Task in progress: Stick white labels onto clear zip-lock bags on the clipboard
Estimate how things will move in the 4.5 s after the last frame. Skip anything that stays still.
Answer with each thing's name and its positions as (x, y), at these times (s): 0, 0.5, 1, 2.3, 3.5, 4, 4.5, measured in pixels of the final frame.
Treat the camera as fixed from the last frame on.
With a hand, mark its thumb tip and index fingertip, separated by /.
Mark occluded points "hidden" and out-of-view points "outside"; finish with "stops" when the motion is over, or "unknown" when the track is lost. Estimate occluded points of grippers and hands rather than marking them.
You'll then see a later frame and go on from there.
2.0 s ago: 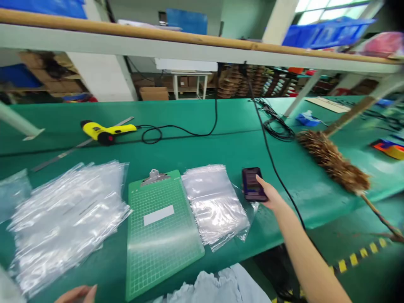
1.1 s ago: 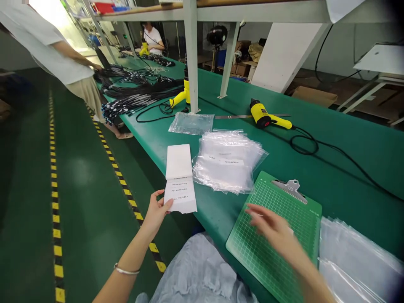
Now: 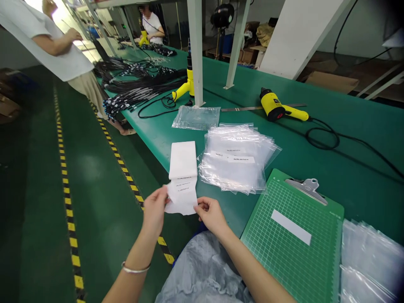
folded strip of white labels: (183, 175) (191, 166) stops
white printed label: (172, 192) (235, 203) outside (359, 241) (336, 226) (338, 231) (318, 231)
clear zip-lock bag: (374, 265) (374, 265) (374, 265) (374, 265) (309, 226) (305, 225) (303, 224)
left hand: (166, 186)/(170, 190) (244, 231)/(250, 226) (368, 284)/(365, 265) (261, 196)/(272, 185) (274, 208)/(286, 184) (268, 211)/(285, 185) (267, 209)/(286, 185)
right hand: (193, 205)/(191, 206) (262, 219)/(242, 211) outside (381, 258)/(376, 261) (349, 236)/(350, 240) (353, 240)/(355, 245) (338, 238)/(335, 240)

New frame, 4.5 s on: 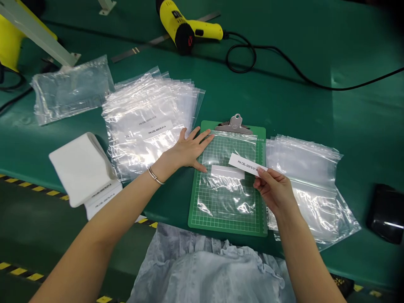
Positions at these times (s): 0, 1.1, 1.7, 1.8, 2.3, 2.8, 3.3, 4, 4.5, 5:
white printed label: (247, 165) (230, 171) (229, 171) (230, 171) (229, 171) (226, 170) (229, 171) (226, 175) (164, 141) (141, 135)
clear zip-lock bag: (228, 176) hidden hidden (228, 176) (227, 176) (226, 175) (227, 175) (222, 181) (162, 148) (151, 137)
right hand: (257, 169)/(257, 169) (240, 170)/(238, 173) (239, 171)/(237, 171) (238, 170)/(237, 171) (236, 170)/(235, 172) (236, 169)/(235, 172) (254, 161)/(248, 165) (240, 188)/(250, 171) (260, 195)/(261, 178) (213, 208)/(205, 189)

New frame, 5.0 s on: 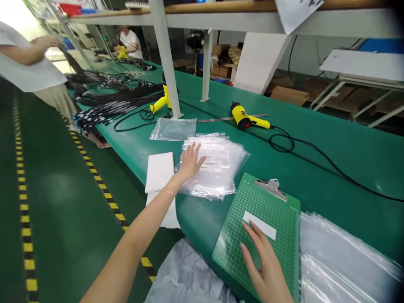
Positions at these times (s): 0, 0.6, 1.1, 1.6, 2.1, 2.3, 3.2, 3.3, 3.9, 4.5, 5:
folded strip of white labels: (160, 184) (160, 190) (159, 192) (160, 193) (159, 192) (164, 182) stops
white printed label: hidden (158, 206) (159, 212) (149, 202) (128, 201) (191, 211) outside outside (298, 255) (279, 246) (273, 246)
white printed label: hidden (162, 193) (162, 196) (164, 196) (159, 205) (161, 203) (161, 203) (161, 203) (161, 203) hidden hidden
clear zip-lock bag: (350, 265) (350, 265) (350, 265) (350, 265) (350, 265) (350, 265) (371, 301) (376, 301) (274, 236) (266, 227) (264, 226)
left hand: (201, 160)/(197, 150) (156, 211)/(153, 200) (167, 209)/(169, 211) (144, 194)/(147, 197) (141, 202)/(145, 201) (196, 227)/(196, 212) (332, 283)/(329, 285) (317, 270)/(315, 272) (255, 219)/(260, 194) (247, 213)/(255, 181) (247, 214)/(256, 188)
right hand: (244, 246)/(241, 225) (168, 213)/(164, 213) (168, 217)/(160, 216) (168, 217)/(168, 215) (173, 214)/(171, 207) (200, 212)/(195, 214) outside outside (319, 272)/(317, 274) (294, 257)/(290, 256) (287, 257)/(283, 256)

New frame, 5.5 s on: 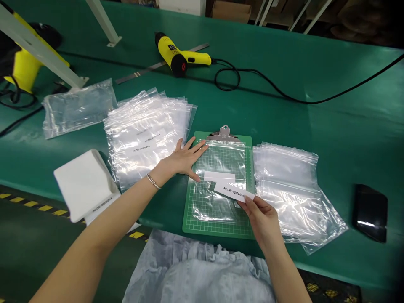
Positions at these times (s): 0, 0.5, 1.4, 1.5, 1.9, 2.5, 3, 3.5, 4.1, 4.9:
white printed label: (234, 192) (236, 193) (255, 189) (254, 189) (236, 178) (220, 176) (221, 178) (220, 177) (219, 176) (215, 178)
clear zip-lock bag: (219, 182) (217, 181) (220, 178) (220, 179) (216, 180) (210, 178) (210, 177) (210, 176) (225, 178) (238, 189)
right hand: (246, 197)/(244, 195) (245, 197)/(245, 195) (267, 195)/(268, 191) (267, 195)/(268, 191) (244, 180)/(245, 182) (228, 177)/(229, 181) (228, 177)/(230, 181) (226, 177)/(228, 180) (226, 177)/(226, 179) (219, 188)/(220, 171)

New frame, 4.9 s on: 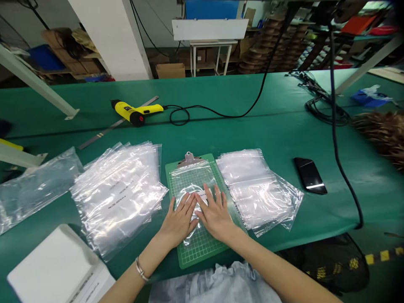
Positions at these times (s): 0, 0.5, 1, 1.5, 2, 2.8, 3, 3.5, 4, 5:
white printed label: (196, 199) (201, 197) (203, 208) (204, 228) (204, 243) (196, 235) (199, 238) (194, 256) (192, 258) (207, 217)
clear zip-lock bag: (196, 202) (200, 202) (202, 212) (203, 226) (212, 255) (205, 241) (207, 243) (201, 252) (198, 255) (212, 217)
left hand: (198, 218)/(199, 198) (200, 219)/(201, 199) (206, 242)/(206, 207) (212, 263)/(224, 245) (211, 243)/(215, 241) (199, 238)/(204, 241) (198, 240)/(203, 245) (195, 249)/(199, 253) (195, 254)/(199, 254) (208, 243)/(204, 217)
right hand: (201, 208)/(197, 191) (218, 205)/(215, 188) (227, 207)/(223, 194) (231, 236)/(229, 244) (217, 247)/(212, 246) (220, 231)/(214, 226) (215, 234)/(207, 224) (208, 245)/(215, 259) (208, 245)/(215, 261) (240, 212)/(225, 211)

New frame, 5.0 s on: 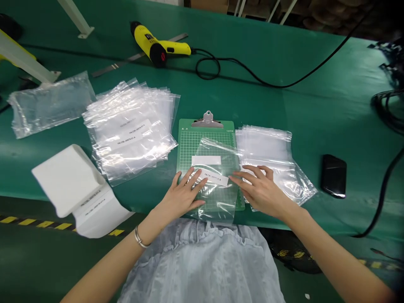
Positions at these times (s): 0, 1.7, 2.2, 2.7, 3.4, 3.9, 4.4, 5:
folded strip of white labels: (78, 190) (78, 190) (82, 196) (78, 208) (63, 193) (63, 198) (71, 184) (71, 184)
white printed label: (213, 178) hidden (128, 137) stops
white printed label: (92, 207) hidden (80, 215) (77, 247) (71, 240) (50, 254) outside (229, 187)
clear zip-lock bag: (215, 180) (135, 137) (131, 141) stops
left hand: (203, 201)/(206, 179) (140, 136)/(132, 125) (69, 205)/(63, 199) outside (93, 228)/(97, 224) (56, 237)/(64, 236) outside (213, 183)/(210, 188)

